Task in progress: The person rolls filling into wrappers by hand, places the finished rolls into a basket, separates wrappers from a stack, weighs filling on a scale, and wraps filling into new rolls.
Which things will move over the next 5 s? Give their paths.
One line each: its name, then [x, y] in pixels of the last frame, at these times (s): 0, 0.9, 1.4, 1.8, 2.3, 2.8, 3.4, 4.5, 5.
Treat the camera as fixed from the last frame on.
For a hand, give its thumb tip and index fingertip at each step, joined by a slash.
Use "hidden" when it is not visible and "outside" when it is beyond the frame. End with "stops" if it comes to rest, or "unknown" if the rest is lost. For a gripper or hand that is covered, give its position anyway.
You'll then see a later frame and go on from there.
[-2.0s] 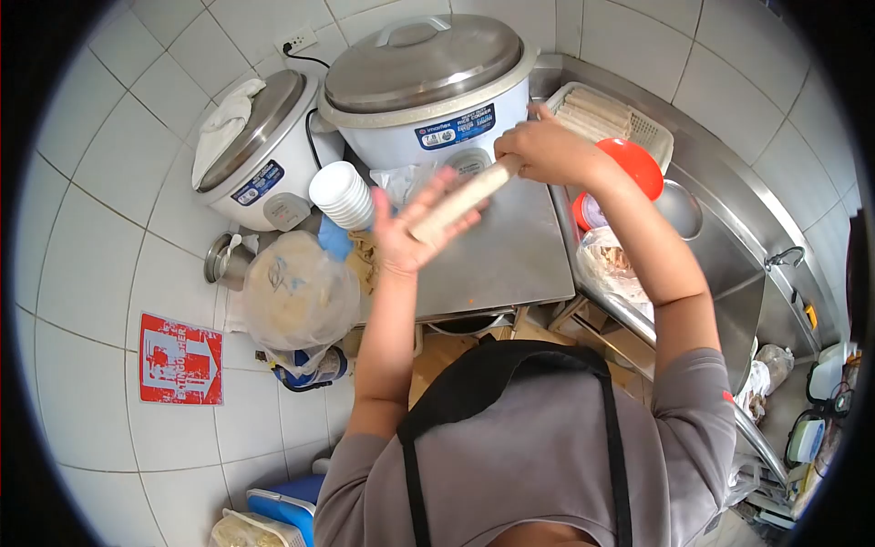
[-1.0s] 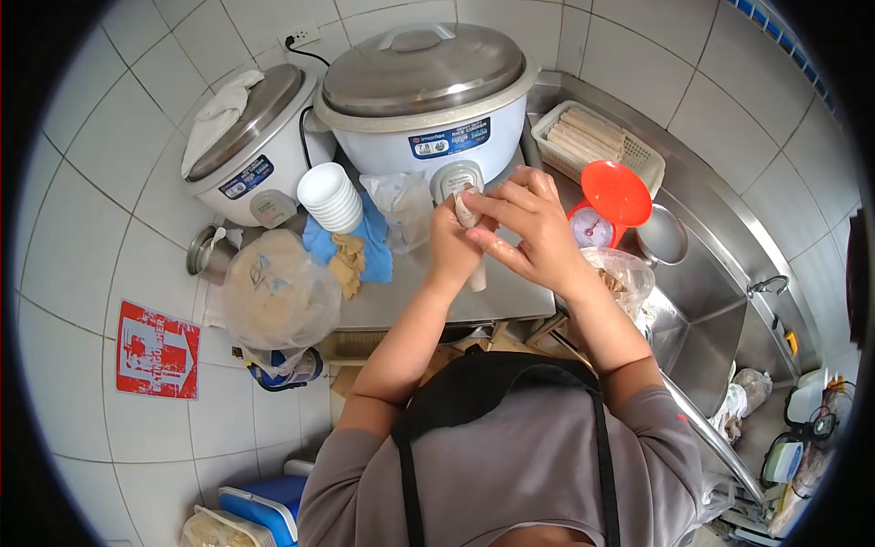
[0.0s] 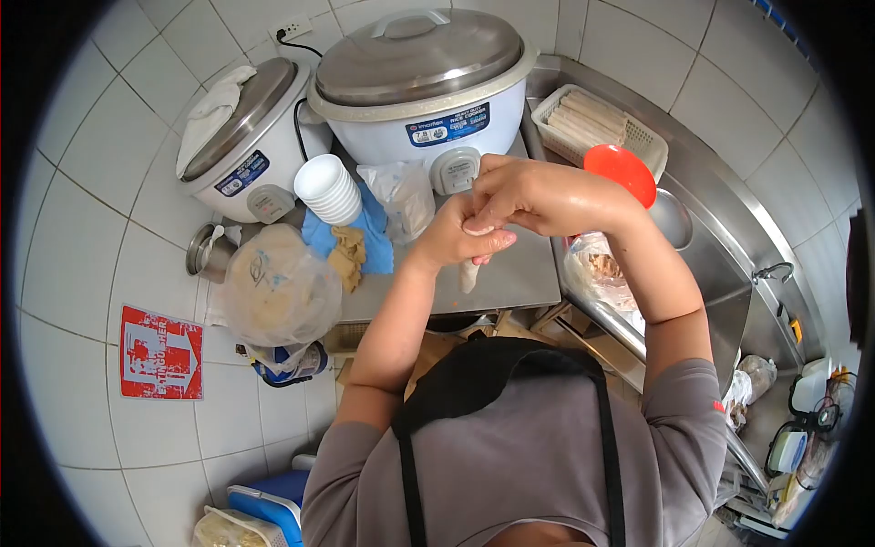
rolled spring roll: [473, 254] [448, 237] [464, 242] [470, 266] [479, 250] [506, 229] [589, 102] hidden hidden
left hand: [507, 239]/[503, 226] [456, 173]/[450, 172] [448, 173]/[434, 168] [422, 241]/[426, 232] [474, 253]/[465, 229] [435, 276]/[439, 266] [450, 271]/[439, 261] [320, 289]/[317, 281] [260, 295]/[246, 269]
right hand: [506, 229]/[475, 235] [451, 208]/[446, 193] [473, 209]/[466, 186] [501, 273]/[493, 255] [488, 261]/[489, 228] [513, 243]/[509, 227] [588, 107]/[587, 102] [596, 122]/[585, 103] [291, 303]/[278, 315]

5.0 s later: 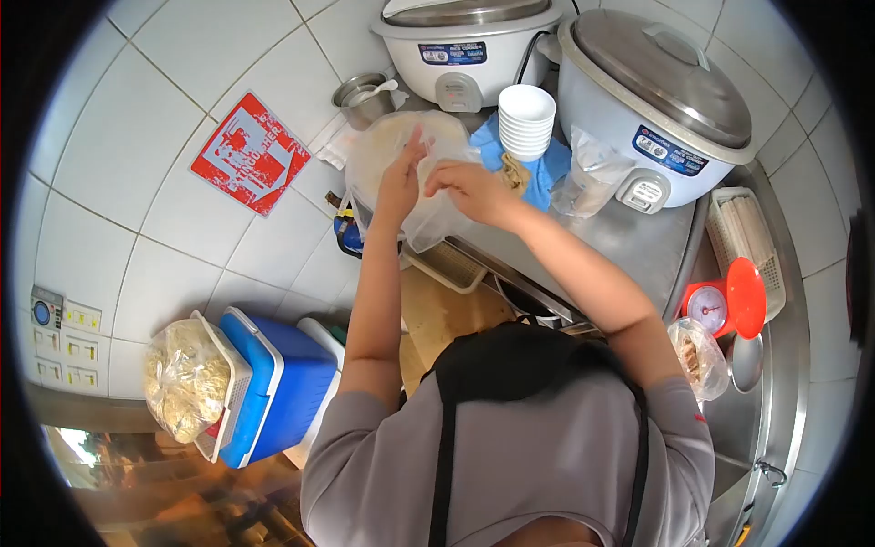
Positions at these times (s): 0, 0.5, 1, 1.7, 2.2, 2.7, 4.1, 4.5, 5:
left hand: [418, 163]/[422, 132] [401, 189]/[392, 172] [412, 182]/[411, 166] [433, 189]/[429, 178] [428, 182]/[422, 183] [401, 142]/[401, 139] [440, 169]/[431, 171] [420, 143]/[418, 148] [409, 166]/[411, 152]
right hand: [453, 191]/[432, 193] [472, 161]/[460, 125] [462, 189]/[465, 173] [464, 182]/[462, 182] [462, 173]/[462, 169] [447, 158]/[437, 140] [454, 178]/[437, 164] [423, 160]/[427, 162] [413, 163]/[415, 163]

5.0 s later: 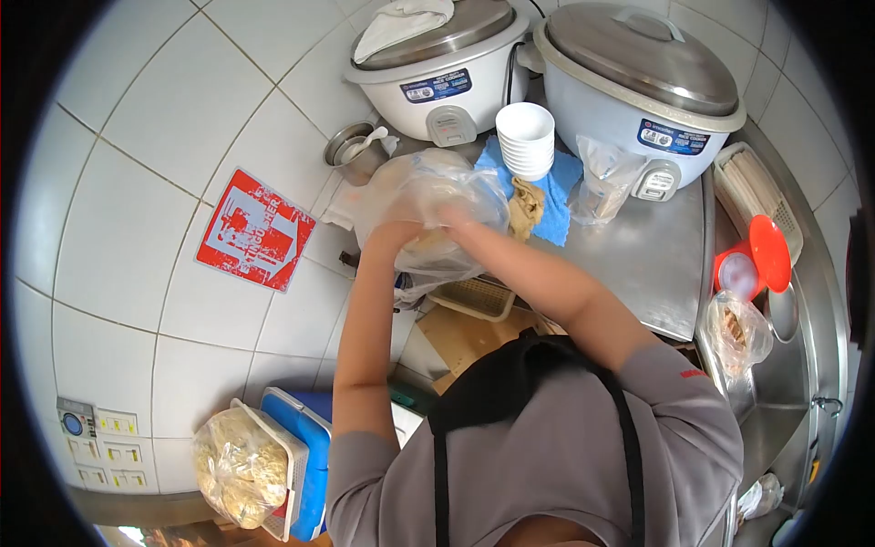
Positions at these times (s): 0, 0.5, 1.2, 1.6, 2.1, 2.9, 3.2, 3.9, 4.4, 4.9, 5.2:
clear plastic wrapper bag: [428, 215] [411, 220] [429, 232] stops
stack of round wrappers: [422, 204] [457, 206] [535, 164] [453, 110] [421, 206] stops
left hand: [424, 214]/[422, 199] [401, 192]/[399, 170] [430, 153]/[457, 147] [330, 61]/[356, 57] [439, 219]/[433, 210] [475, 220]/[469, 217] [468, 218]/[465, 217] [452, 207]/[456, 211] [458, 209]/[457, 205] [447, 193]/[443, 191] [438, 195]/[441, 196]
right hand: [425, 209]/[426, 208] [474, 172]/[466, 162] [593, 109]/[570, 94] [541, 102]/[524, 75] [471, 206]/[462, 196] [490, 219]/[481, 211] [487, 220]/[479, 214] [462, 214]/[469, 199] [463, 199]/[463, 202] [455, 209]/[456, 211] [464, 203]/[463, 208]

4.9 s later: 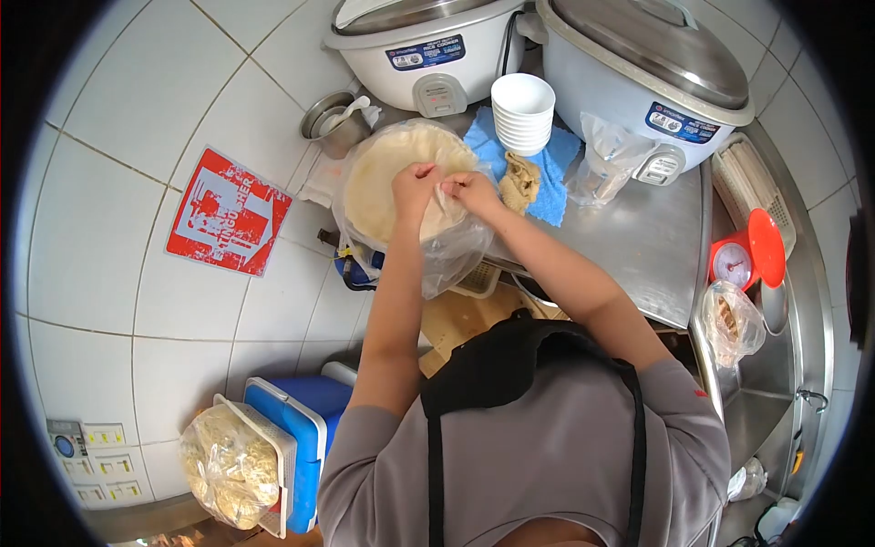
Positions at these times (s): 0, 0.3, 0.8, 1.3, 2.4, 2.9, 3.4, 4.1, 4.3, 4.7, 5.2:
single thin round wrapper: [410, 182] [415, 183] [411, 184] [417, 185] [224, 192] [566, 247] [649, 278] [658, 246] [656, 246] [646, 247] [645, 247]
left hand: [436, 168]/[431, 165] [425, 170]/[428, 170] [420, 167]/[425, 166] [405, 174]/[411, 172] [210, 166]/[215, 156] [588, 181]/[590, 185] [643, 258]/[640, 254] [645, 279]/[648, 265] [633, 266]/[635, 245] [626, 242]/[635, 225] [723, 305]/[722, 285]
right hand: [444, 184]/[444, 187] [454, 178]/[452, 183] [441, 175]/[449, 160] [445, 169]/[451, 169] [438, 194]/[424, 179] [629, 244]/[621, 227] [697, 248]/[699, 233] [700, 207]/[701, 202] [699, 239]/[698, 227] [685, 287]/[689, 275] [740, 326]/[741, 311]

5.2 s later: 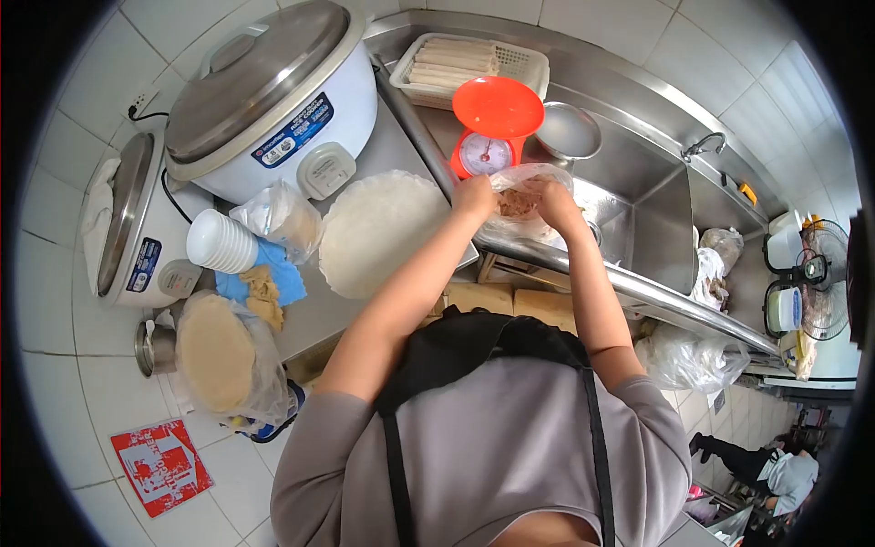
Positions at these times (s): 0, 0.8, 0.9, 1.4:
left hand: [500, 197]/[486, 181] [503, 185]/[508, 175] [497, 181]/[504, 172] [489, 181]/[501, 177]
right hand: [532, 195]/[521, 183] [512, 202]/[519, 190] [515, 212]/[519, 196] [510, 210]/[514, 190]

